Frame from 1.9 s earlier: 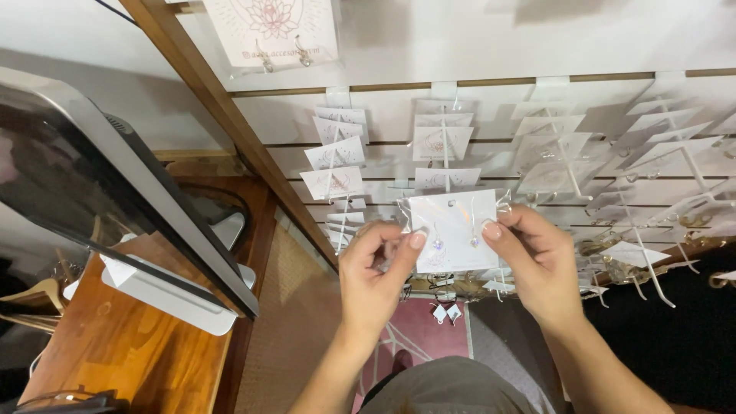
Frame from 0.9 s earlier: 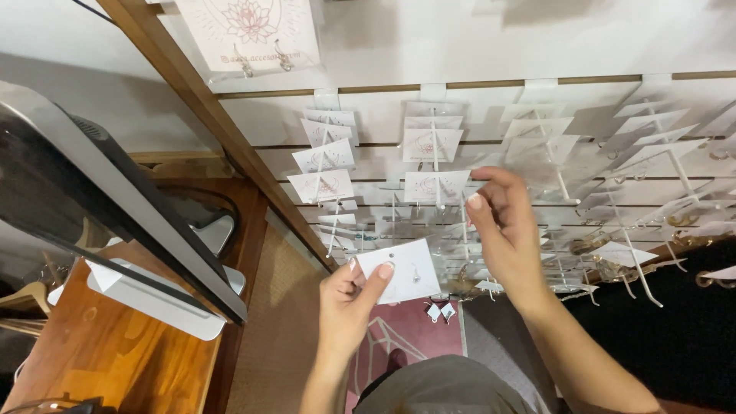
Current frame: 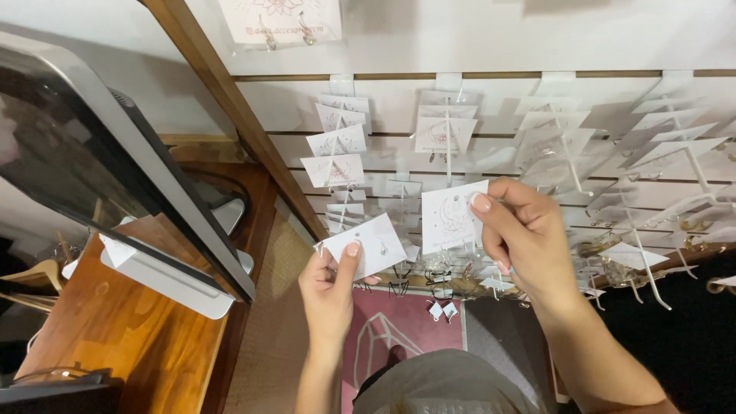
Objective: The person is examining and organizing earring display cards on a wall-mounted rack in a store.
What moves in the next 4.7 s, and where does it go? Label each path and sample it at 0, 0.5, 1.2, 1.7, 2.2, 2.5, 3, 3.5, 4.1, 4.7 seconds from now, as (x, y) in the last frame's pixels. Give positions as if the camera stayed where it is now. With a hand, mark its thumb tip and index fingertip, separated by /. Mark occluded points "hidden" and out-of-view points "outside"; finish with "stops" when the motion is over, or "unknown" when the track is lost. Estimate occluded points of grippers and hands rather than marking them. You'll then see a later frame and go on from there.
moon-print earring card: (453, 216) (406, 248) (381, 247) (368, 238) (379, 237) (366, 238) hidden hidden hidden hidden
pink lotus earring card: (445, 135) (445, 135) (441, 136) (445, 191) (457, 222) (410, 239) (398, 239) (394, 239) (380, 234) (375, 237)
bagged lotus card with hoop earrings: (446, 113) (446, 113) (446, 113) (446, 113) (446, 113) (446, 113) (446, 113) (445, 124) (447, 178) (448, 214)
left hand: (353, 249)/(359, 241) (368, 248)/(391, 252) (377, 256)/(381, 249) (365, 248)/(356, 267) (375, 246)/(343, 277) (378, 240)/(393, 238) (391, 255)/(391, 255) (387, 253)/(385, 255) (374, 247)/(373, 236) (373, 244)/(369, 245)
right hand: (477, 198)/(478, 221) (430, 236)/(433, 243) (457, 147)/(459, 152) (467, 192)/(462, 202) (481, 221)/(473, 228) (434, 240)/(434, 239) (458, 171)/(469, 153) (450, 150)/(459, 151) (465, 193)/(460, 206) (473, 226)/(465, 239)

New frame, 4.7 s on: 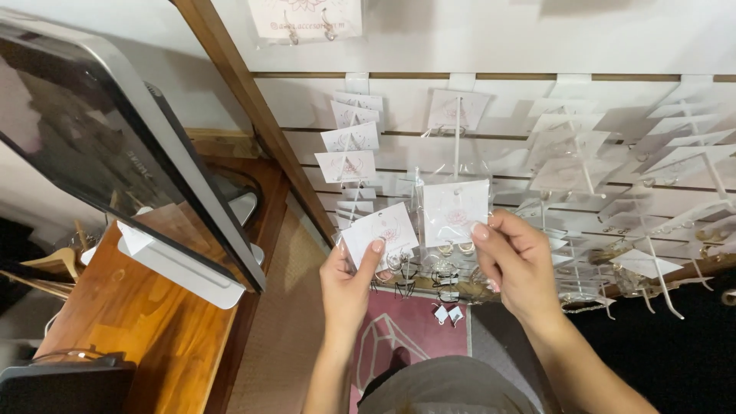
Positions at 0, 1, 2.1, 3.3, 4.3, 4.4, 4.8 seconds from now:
pink lotus earring card: (383, 235) (394, 241) (403, 243) (433, 217) (454, 186) (447, 159) (447, 126)
bagged lotus card with hoop earrings: (455, 213) (456, 215) (459, 139) (452, 113) stops
left hand: (381, 242)/(377, 243) (388, 248)/(385, 248) (388, 247)/(382, 244) (395, 229)/(398, 232) (377, 234)/(384, 228) (377, 234)/(383, 230) (388, 235)/(391, 230)
right hand: (481, 227)/(472, 240) (480, 223)/(476, 245) (467, 149)/(457, 157) (450, 208)/(451, 215) (478, 186)/(485, 199) (471, 164)/(475, 175) (452, 199)/(465, 176)

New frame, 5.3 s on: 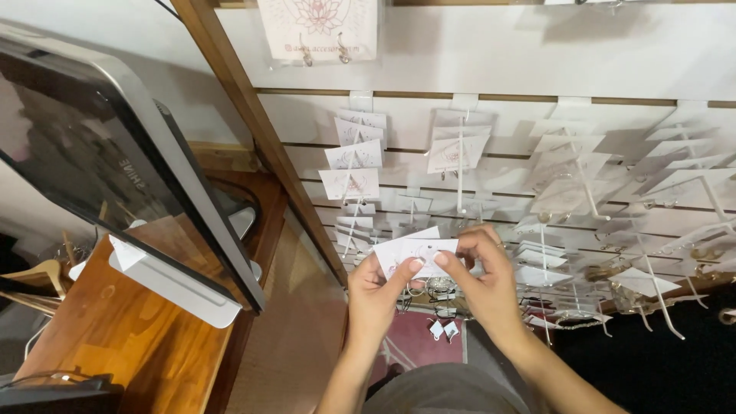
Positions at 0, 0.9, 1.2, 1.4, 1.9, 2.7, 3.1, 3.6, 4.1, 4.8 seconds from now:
bagged card with crystal drop earrings: (400, 245) (388, 254) (393, 253) (393, 249) (460, 252) (466, 235) (466, 216) (456, 191) stops
moon-print earring card: (428, 258) (455, 213) (454, 169) (460, 163) stops
left hand: (416, 262)/(415, 245) (385, 260)/(389, 256) (392, 258)/(395, 249) (395, 259)/(384, 241) (442, 279)/(430, 249) (389, 274)/(393, 262) (376, 276)/(380, 269) (381, 263)/(385, 255) (501, 267)/(506, 269) (576, 294)/(579, 299)
right hand: (439, 255)/(446, 254) (475, 200)/(487, 218) (476, 165)/(478, 167) (470, 213)/(493, 181) (479, 232)/(471, 234) (488, 202)/(497, 223) (489, 192)/(499, 212) (493, 207)/(485, 208) (624, 298)/(600, 301) (698, 246)/(705, 220)

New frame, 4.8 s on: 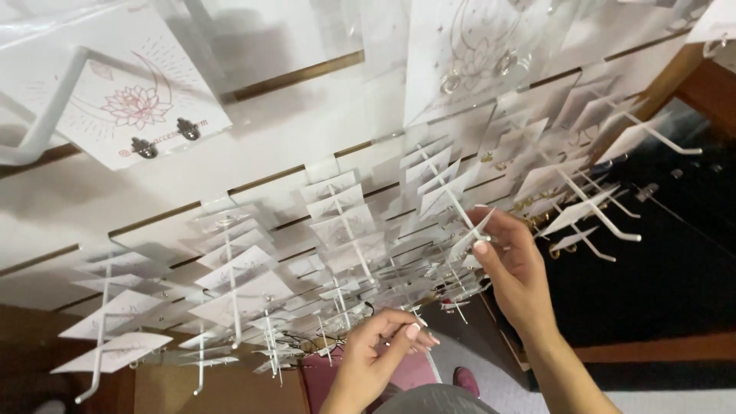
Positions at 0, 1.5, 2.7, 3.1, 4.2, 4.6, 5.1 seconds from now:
small moon-print earring card: (473, 236) (462, 227) (462, 227) (462, 227) (462, 224) (471, 232) (481, 247)
left hand: (415, 329)/(423, 328) (485, 269)/(477, 278) (508, 304)/(509, 299) (509, 309)/(511, 305) (455, 257)/(444, 250) (455, 262)/(454, 264) (459, 270)/(454, 277)
right hand: (479, 245)/(479, 215) (555, 258)/(542, 237) (654, 136)/(669, 115) (647, 119)/(645, 120) (569, 300)/(562, 299) (519, 304)/(520, 311) (516, 253)/(501, 251)

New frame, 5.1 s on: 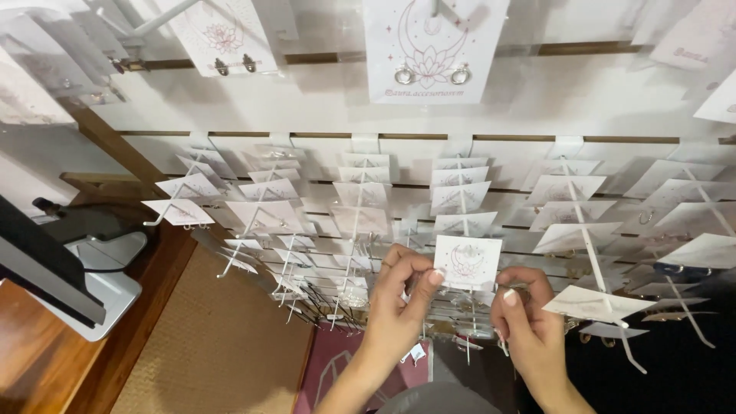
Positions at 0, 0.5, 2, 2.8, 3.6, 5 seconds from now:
small moon-print earring card: (467, 262) (467, 267) (376, 292) (382, 301) (372, 300) (375, 295)
small moon-print earring card: (466, 223) (466, 223) (461, 265) (412, 285) (402, 284) (408, 279)
moon-print card with gold hoops: (460, 197) (460, 197) (460, 197) (460, 197) (460, 213) (463, 269)
left hand: (438, 274)/(435, 280) (428, 296)/(431, 283) (382, 297)/(400, 276) (408, 308)/(414, 289) (396, 306)/(405, 297) (396, 302)/(406, 293)
right hand: (508, 291)/(499, 284) (488, 291)/(483, 292) (483, 277)/(478, 284) (432, 291)/(439, 306) (479, 228)/(478, 240) (495, 275)/(483, 284)

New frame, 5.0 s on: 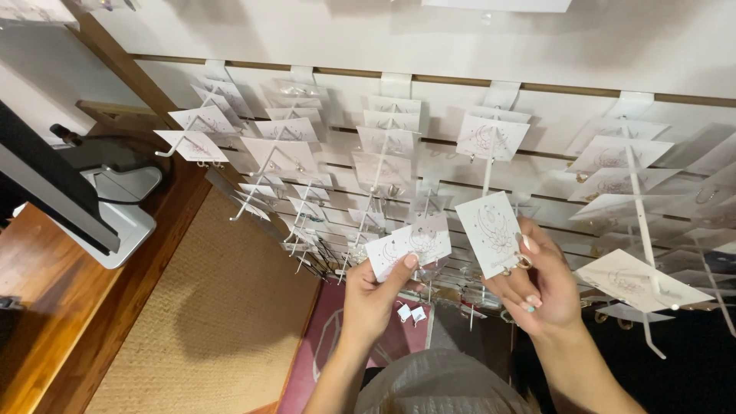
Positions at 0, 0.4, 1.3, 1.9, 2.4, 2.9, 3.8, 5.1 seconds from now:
small moon-print earring card: (390, 253) (383, 257) (385, 265) (374, 265) (388, 277) (368, 295) (372, 258) (362, 268)
small moon-print earring card: (429, 239) (402, 243) (421, 262) (408, 262) (420, 274) (400, 290) (407, 265) (389, 277)
moon-print card with gold hoops: (491, 233) (443, 248) (423, 236) (411, 237) (424, 248) (401, 265) (407, 247) (387, 252)
moon-print card with small hoops: (492, 138) (492, 138) (492, 138) (493, 135) (492, 141) (488, 194) (458, 247) (474, 126)
left hand: (412, 263)/(422, 254) (409, 264)/(418, 253) (414, 265)/(420, 256) (403, 266)/(411, 252) (418, 275)/(423, 266) (396, 294)/(399, 280) (396, 270)/(404, 277) (388, 270)/(401, 275)
right hand: (523, 244)/(508, 252) (474, 264)/(472, 276) (509, 181)/(520, 174) (507, 158)/(527, 141) (503, 156)/(493, 164) (500, 201)/(487, 213) (500, 257)/(493, 280) (508, 144)/(506, 156)

